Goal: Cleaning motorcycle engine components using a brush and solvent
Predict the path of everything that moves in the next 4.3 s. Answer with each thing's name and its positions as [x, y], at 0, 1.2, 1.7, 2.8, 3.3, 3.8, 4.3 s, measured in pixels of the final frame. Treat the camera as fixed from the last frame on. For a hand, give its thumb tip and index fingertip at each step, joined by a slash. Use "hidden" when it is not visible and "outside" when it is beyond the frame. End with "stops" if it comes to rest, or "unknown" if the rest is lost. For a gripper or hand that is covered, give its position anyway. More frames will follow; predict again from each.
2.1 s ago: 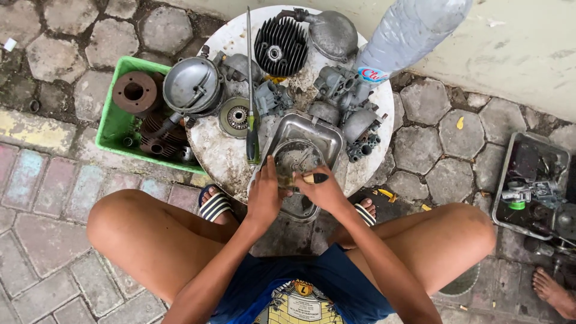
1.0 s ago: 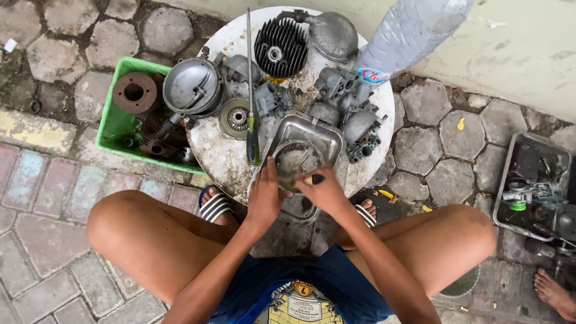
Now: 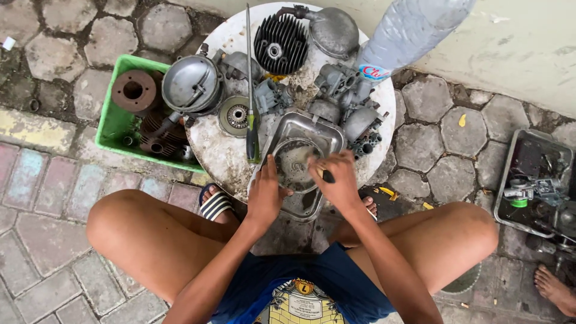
wooden brush with yellow band and black tip: [320, 172] [317, 176] [317, 173] [325, 168] [320, 168] [306, 169] [301, 172]
right hand: [311, 160]/[322, 182] [310, 173]/[315, 186] [314, 162]/[322, 183] [321, 164]/[328, 182] [314, 155]/[320, 176] [300, 158]/[306, 180] [291, 167]/[296, 180]

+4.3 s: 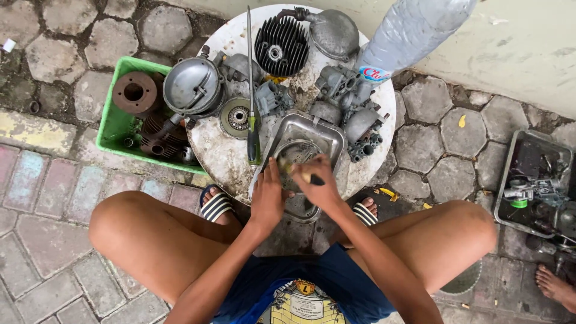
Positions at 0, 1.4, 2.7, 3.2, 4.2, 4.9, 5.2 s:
wooden brush with yellow band and black tip: [301, 174] [315, 174] [363, 159] [340, 171] [331, 180] [338, 171] [327, 167]
domed gray metal cover with short spout: [299, 163] [298, 164] [293, 151] [280, 151] [285, 155] [291, 160] [294, 165]
left hand: [293, 193]/[271, 162] [303, 210]/[296, 185] [267, 161]/[273, 165] [261, 169]/[259, 159] [262, 173]/[260, 168] [268, 169]/[271, 164] [281, 169]/[282, 172]
right hand: [292, 169]/[297, 181] [304, 175]/[317, 189] [368, 153]/[349, 165] [337, 162]/[337, 188] [328, 169]/[326, 189] [336, 163]/[329, 179] [326, 163]/[327, 184]

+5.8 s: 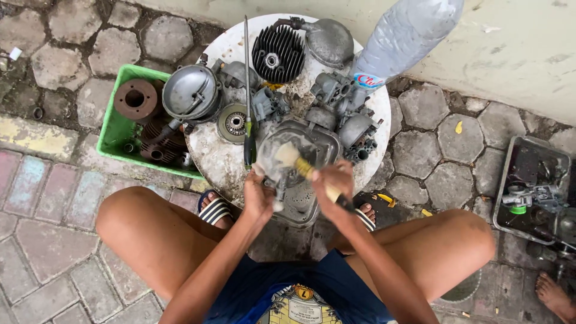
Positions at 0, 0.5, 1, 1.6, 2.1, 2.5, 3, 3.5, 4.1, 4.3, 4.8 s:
wooden brush with yellow band and black tip: [317, 178] [327, 175] [322, 190] [331, 191] [338, 178] [332, 188] [312, 208] [332, 182] [349, 167] [348, 166] [326, 190]
domed gray metal cover with short spout: [284, 158] [273, 153] [273, 150] [276, 151] [296, 170] [296, 172] [292, 164] [290, 166] [291, 168] [285, 161] [267, 149]
left hand: [260, 167]/[265, 162] [251, 169]/[260, 163] [250, 169]/[258, 166] [250, 173]/[260, 170] [267, 166]/[279, 167] [279, 170]/[277, 178] [272, 168]/[272, 172] [270, 167]/[278, 176] [276, 178]/[269, 184] [260, 167]/[263, 160] [247, 167]/[258, 159]
right hand: [315, 172]/[315, 184] [331, 164]/[323, 187] [320, 184]/[322, 197] [325, 186]/[326, 198] [341, 171]/[335, 187] [332, 179]/[331, 197] [308, 201]/[313, 212] [336, 174]/[327, 191] [361, 164]/[343, 194] [355, 160]/[338, 185] [332, 180]/[328, 202]

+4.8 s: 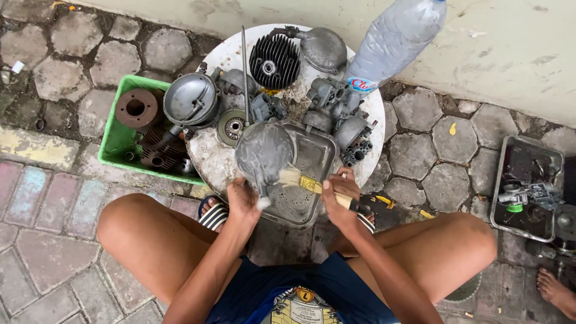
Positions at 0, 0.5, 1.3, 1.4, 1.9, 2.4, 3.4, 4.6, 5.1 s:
wooden brush with yellow band and black tip: [322, 190] [321, 196] [340, 183] [332, 191] [343, 184] [331, 186] [312, 203] [341, 171] [326, 184]
domed gray metal cover with short spout: [265, 153] [269, 154] [275, 159] [271, 158] [272, 159] [291, 175] [291, 171] [284, 167] [291, 171]
left hand: [245, 171]/[256, 163] [247, 172]/[260, 166] [251, 172]/[262, 168] [247, 171]/[259, 168] [244, 175]/[255, 168] [267, 172]/[281, 177] [271, 177]/[271, 182] [262, 173]/[269, 172] [260, 174]/[270, 172]
right hand: [328, 180]/[325, 202] [319, 182]/[330, 179] [344, 173]/[336, 191] [334, 183]/[330, 202] [349, 177]/[343, 196] [330, 177]/[327, 195] [309, 194]/[317, 210] [345, 168]/[341, 195] [320, 182]/[318, 177]

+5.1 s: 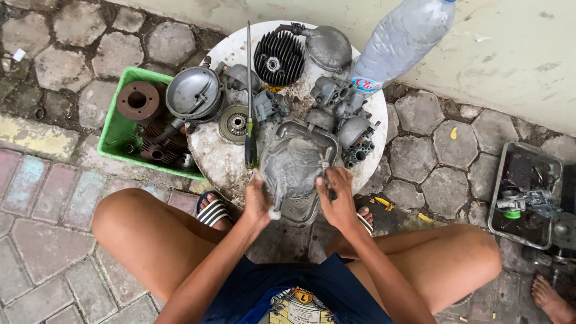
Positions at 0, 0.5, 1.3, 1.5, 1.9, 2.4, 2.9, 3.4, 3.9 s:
wooden brush with yellow band and black tip: [328, 182] [330, 182] [321, 177] [326, 175] [310, 179] [274, 185] [170, 197] [197, 174] [199, 165]
domed gray metal cover with short spout: [292, 167] [296, 168] [291, 160] [293, 156] [287, 158] [250, 159] [145, 184] [183, 165] [192, 155]
left hand: [260, 170]/[271, 168] [263, 162]/[267, 161] [270, 161]/[262, 159] [274, 157]/[264, 154] [282, 164]/[259, 156] [240, 168]/[220, 152] [140, 187]/[121, 183] [181, 162]/[171, 164] [195, 158]/[177, 162]
right hand: [321, 179]/[319, 174] [327, 175]/[327, 167] [315, 171]/[312, 173] [315, 170]/[315, 170] [304, 170]/[306, 175] [268, 179]/[272, 176] [167, 195]/[172, 183] [196, 171]/[200, 171] [199, 166]/[210, 163]

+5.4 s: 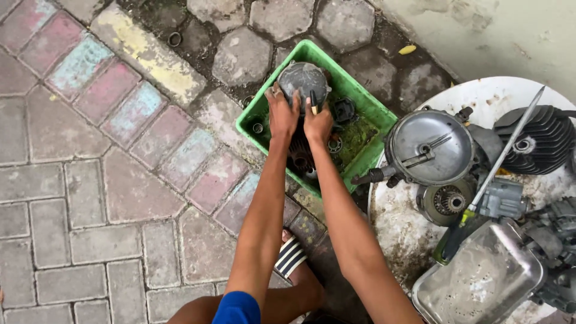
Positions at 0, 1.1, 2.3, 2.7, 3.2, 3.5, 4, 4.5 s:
wooden brush with yellow band and black tip: [313, 103] [385, 284] outside stops
domed gray metal cover with short spout: [302, 85] [340, 114] stops
domed gray metal cover with dark hose: [431, 148] [431, 148] [431, 148] [441, 153] [479, 165] [564, 245] [518, 289] [487, 295]
left hand: [297, 93]/[274, 82] [350, 176]/[351, 162] [505, 229]/[492, 175] [425, 191]/[431, 184] [462, 206]/[482, 200] outside [520, 285]/[512, 284] [469, 274]/[460, 282]
right hand: [308, 98]/[317, 101] [384, 281]/[383, 256] [525, 283]/[545, 262] [457, 192]/[469, 173] [477, 198]/[480, 190] [565, 286]/outside [545, 310]/[531, 300] outside/[522, 304]

